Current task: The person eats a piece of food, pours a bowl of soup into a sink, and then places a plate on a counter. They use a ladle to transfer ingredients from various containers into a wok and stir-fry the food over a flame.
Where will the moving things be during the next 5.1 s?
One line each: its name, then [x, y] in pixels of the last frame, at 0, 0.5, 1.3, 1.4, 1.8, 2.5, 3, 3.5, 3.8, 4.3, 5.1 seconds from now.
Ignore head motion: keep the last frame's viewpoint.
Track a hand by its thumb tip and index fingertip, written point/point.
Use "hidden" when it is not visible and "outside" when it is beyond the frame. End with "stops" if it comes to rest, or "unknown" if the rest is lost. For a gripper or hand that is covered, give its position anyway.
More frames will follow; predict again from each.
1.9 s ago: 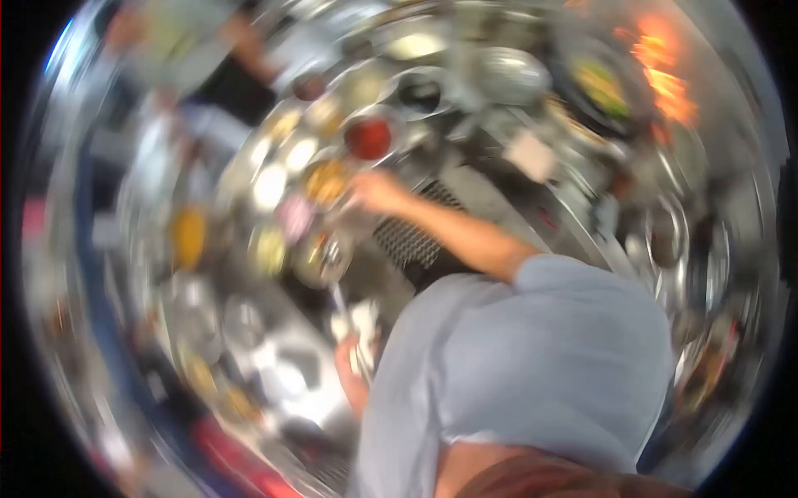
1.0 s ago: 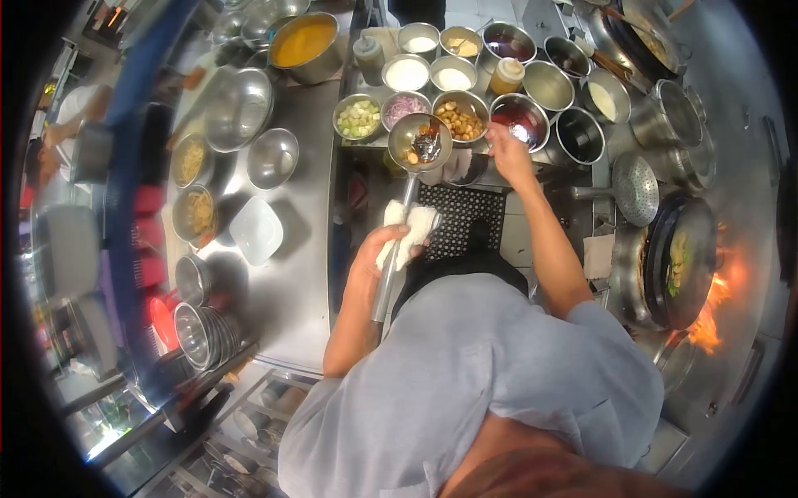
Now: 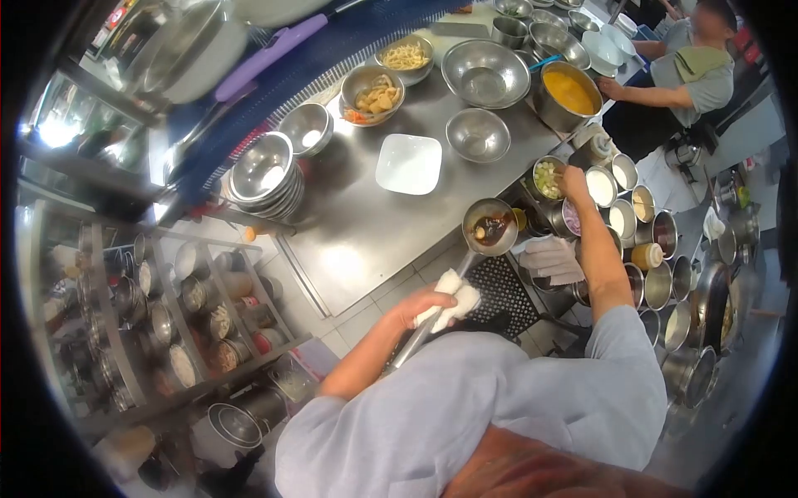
long steel ladle: [466, 261] [519, 245] [596, 497] [595, 493] [599, 496] outside outside outside outside outside outside
white folded cloth: [450, 300] [492, 276] [593, 456] [596, 454] [609, 464] [603, 466] [599, 459] [606, 458] [599, 447] [604, 464] [608, 457]
left hand: [454, 303]/[466, 296] [497, 277]/[502, 279] [613, 452]/[596, 461] [613, 450]/[596, 458] [615, 468]/[606, 467] [605, 473]/[604, 473] [596, 470]/[600, 467] [605, 464]/[601, 467] [595, 451]/[602, 448] [605, 468]/[604, 469] [606, 462]/[606, 463]
right hand: [558, 179]/[556, 171] [573, 228]/[586, 206] [557, 491]/[561, 492] [550, 489]/[555, 491] [562, 493]/[567, 494] outside outside outside outside outside/[593, 497] outside

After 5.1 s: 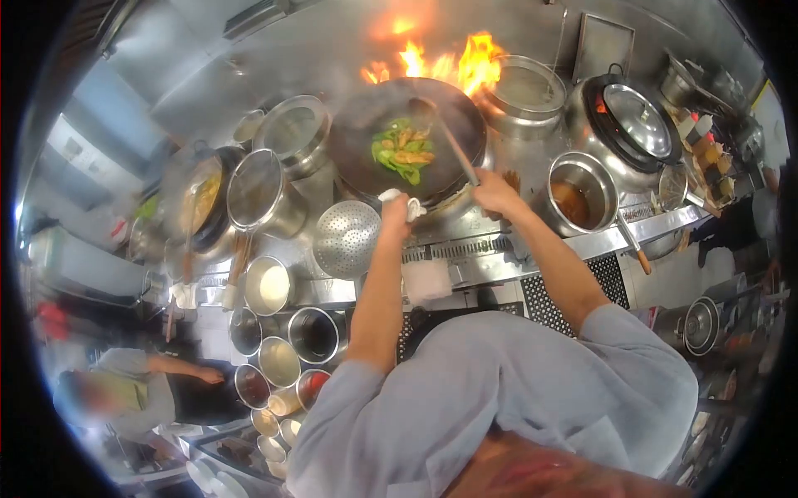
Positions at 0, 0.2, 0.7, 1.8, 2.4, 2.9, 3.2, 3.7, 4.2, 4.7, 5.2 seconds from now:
long steel ladle: [449, 139] [433, 148] [429, 168] [450, 160] [460, 161] [460, 161] [467, 155] [538, 139] [528, 89] [358, 255] [288, 314]
white folded cloth: [403, 204] [403, 204] [403, 203] [405, 206] [408, 210] [406, 214] [402, 211] [404, 218] [405, 205] [283, 327] [279, 316]
left hand: [407, 197]/[407, 193] [406, 197]/[407, 193] [406, 195]/[409, 193] [408, 198]/[410, 197] [411, 200]/[412, 199] [405, 193]/[410, 194] [400, 199]/[403, 197] [401, 208]/[408, 208] [407, 196]/[408, 197] [280, 320]/[270, 309] [281, 316]/[274, 314]
right hand: [478, 196]/[473, 183] [478, 200]/[468, 189] [460, 209]/[449, 207] [489, 176]/[466, 181] [513, 177]/[482, 180] [486, 238]/[491, 201] [488, 226]/[491, 190] [538, 181]/[548, 157] [537, 125]/[535, 114] [416, 303]/[412, 287] [352, 344]/[351, 332]

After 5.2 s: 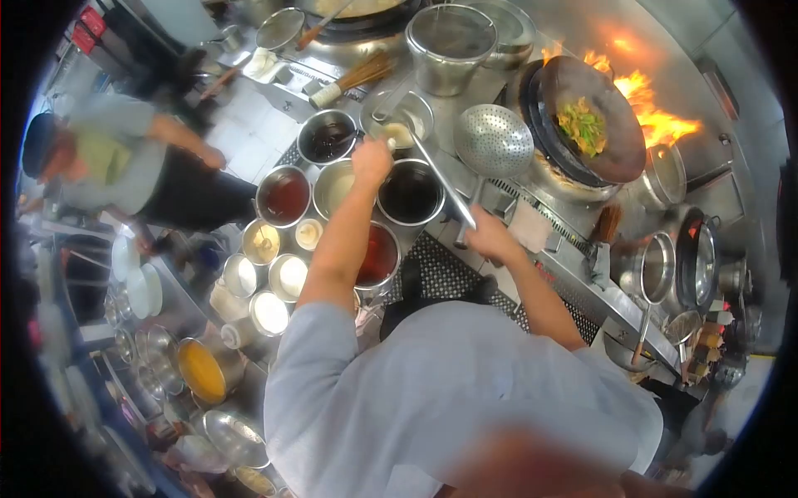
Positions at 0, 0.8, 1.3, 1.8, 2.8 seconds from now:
long steel ladle: [424, 154] [427, 153] [443, 163] [464, 148] [650, 160]
white folded cloth: [385, 149] [376, 140] [380, 175] [386, 225] [570, 218]
left hand: [389, 151]/[381, 143] [383, 150]/[382, 141] [383, 154]/[382, 146] [366, 205]/[386, 192] [568, 197]/[575, 203]
right hand: [470, 230]/[471, 219] [473, 233]/[473, 219] [473, 234]/[466, 225] [491, 236]/[483, 222] [649, 221]/[639, 212]

